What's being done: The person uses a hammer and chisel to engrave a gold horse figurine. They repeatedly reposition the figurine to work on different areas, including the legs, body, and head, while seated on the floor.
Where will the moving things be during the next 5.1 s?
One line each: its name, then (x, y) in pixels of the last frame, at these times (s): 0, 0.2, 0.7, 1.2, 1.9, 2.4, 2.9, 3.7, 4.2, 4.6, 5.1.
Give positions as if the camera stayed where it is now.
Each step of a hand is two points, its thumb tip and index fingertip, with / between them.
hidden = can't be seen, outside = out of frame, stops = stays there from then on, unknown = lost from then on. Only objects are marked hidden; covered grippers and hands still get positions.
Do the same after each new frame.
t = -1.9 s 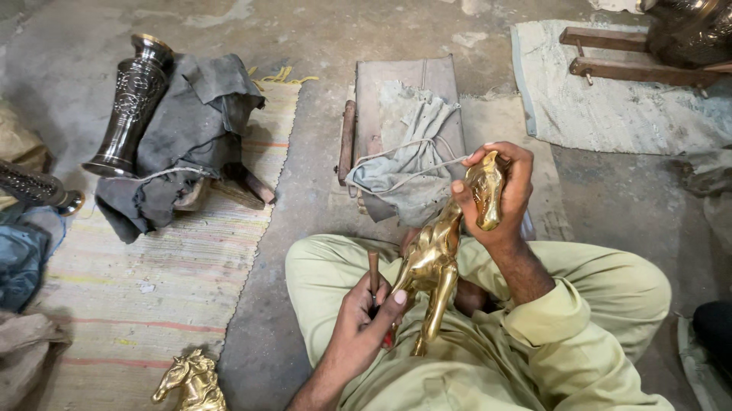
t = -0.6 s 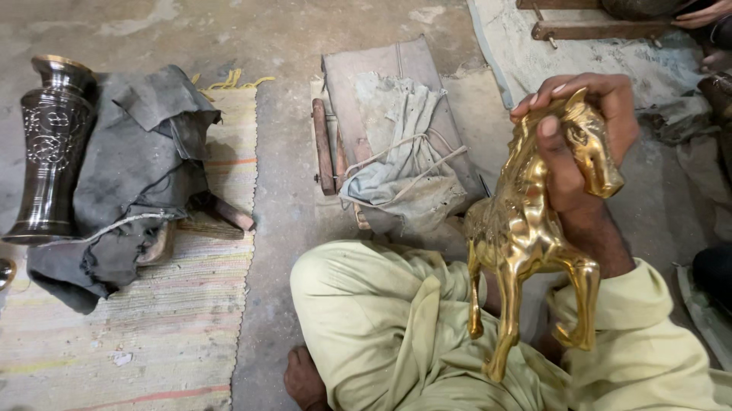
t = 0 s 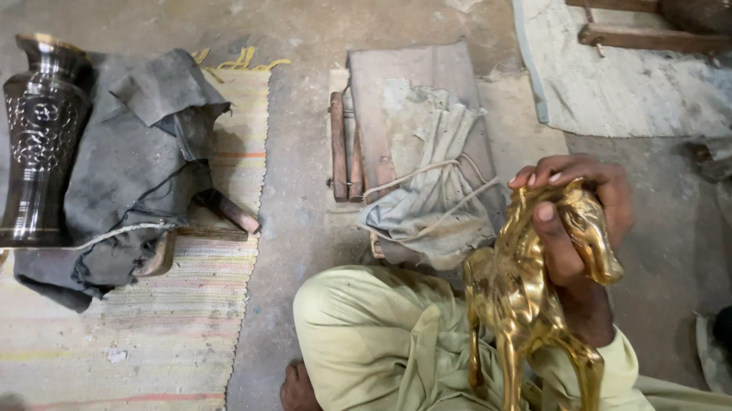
gold horse figurine: (526, 285) (514, 274) (517, 270) (470, 261) (451, 257) (458, 274) (449, 268) (454, 279) (452, 268) (457, 266) (448, 258)
small chisel: hidden hidden hidden hidden (325, 330) (437, 370) (416, 352) (425, 368) (430, 354) (424, 332) (421, 317)
left hand: (323, 367)/(306, 358) (318, 368)/(304, 363) (310, 358)/(299, 357) (315, 352)/(303, 351) (341, 321)/(343, 328) (470, 367)/(444, 388) (450, 351)/(431, 373) (460, 366)/(440, 389) (461, 350)/(440, 372) (450, 337)/(431, 354) (444, 321)/(430, 336)
right hand: (540, 204)/(563, 185) (516, 182)/(537, 162) (547, 212)/(548, 207) (472, 184)/(485, 172) (451, 188)/(465, 168) (483, 205)/(493, 186) (463, 233)/(479, 165) (563, 287)/(539, 275) (516, 247)/(499, 250) (500, 243)/(492, 245) (507, 251)/(502, 251)

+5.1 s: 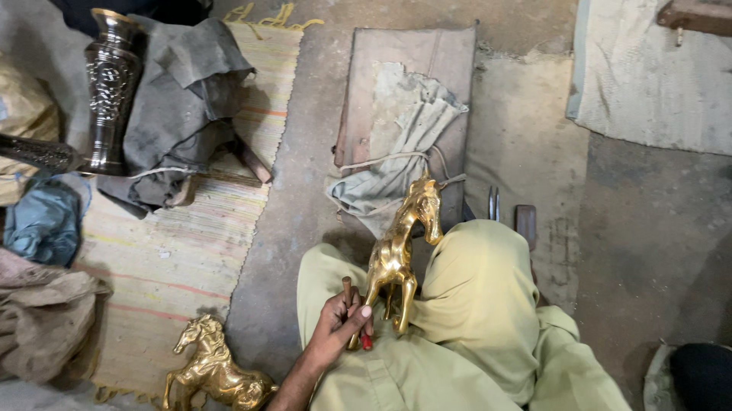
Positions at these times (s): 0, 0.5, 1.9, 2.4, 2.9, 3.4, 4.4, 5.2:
small chisel: (349, 300) (340, 284) (362, 287) (366, 292) (345, 289) (367, 218) hidden (383, 205)
dark wooden hammer stick: (468, 213) (468, 213) (444, 145) (445, 149) (454, 163) (462, 163) (527, 194) (505, 194)
left hand: (368, 309)/(352, 317) (347, 287)/(349, 273) (391, 310)/(374, 300) (391, 320)/(377, 296) (369, 302)/(352, 275) (379, 241)/(375, 223) (426, 243)/(428, 223) (401, 226)/(393, 211)
right hand: (506, 250)/(506, 248) (504, 252)/(505, 250) (432, 216)/(437, 182) (443, 215)/(442, 189) (457, 199)/(449, 182) (464, 198)/(461, 185) (526, 211)/(520, 183) (505, 215)/(509, 195)

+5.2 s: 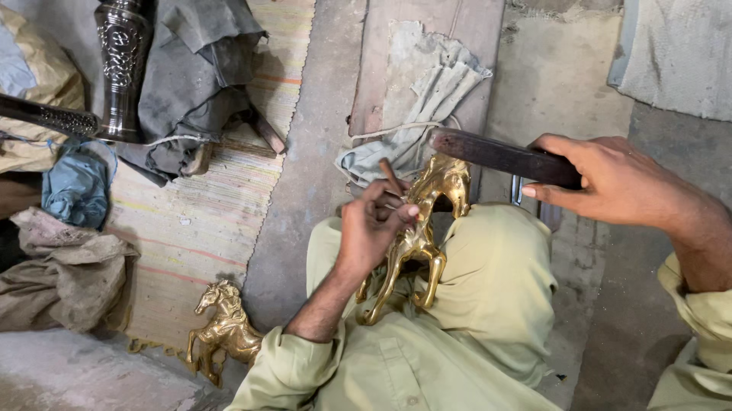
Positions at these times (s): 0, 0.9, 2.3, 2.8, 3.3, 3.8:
small chisel: (395, 184) hidden (404, 198) hidden hidden hidden
dark wooden hammer stick: (538, 167) (554, 138) (556, 150) (522, 157) (532, 148) (525, 148)
left hand: (414, 206)/(407, 190) (428, 215)/(412, 200) (419, 218)/(409, 205) (415, 218)/(397, 212) (421, 225)/(408, 214) (421, 227)/(403, 225)
right hand: (535, 193)/(542, 169) (549, 151)/(509, 124) (535, 169)/(507, 140) (512, 175)/(499, 144) (535, 157)/(510, 132) (539, 159)/(515, 141)

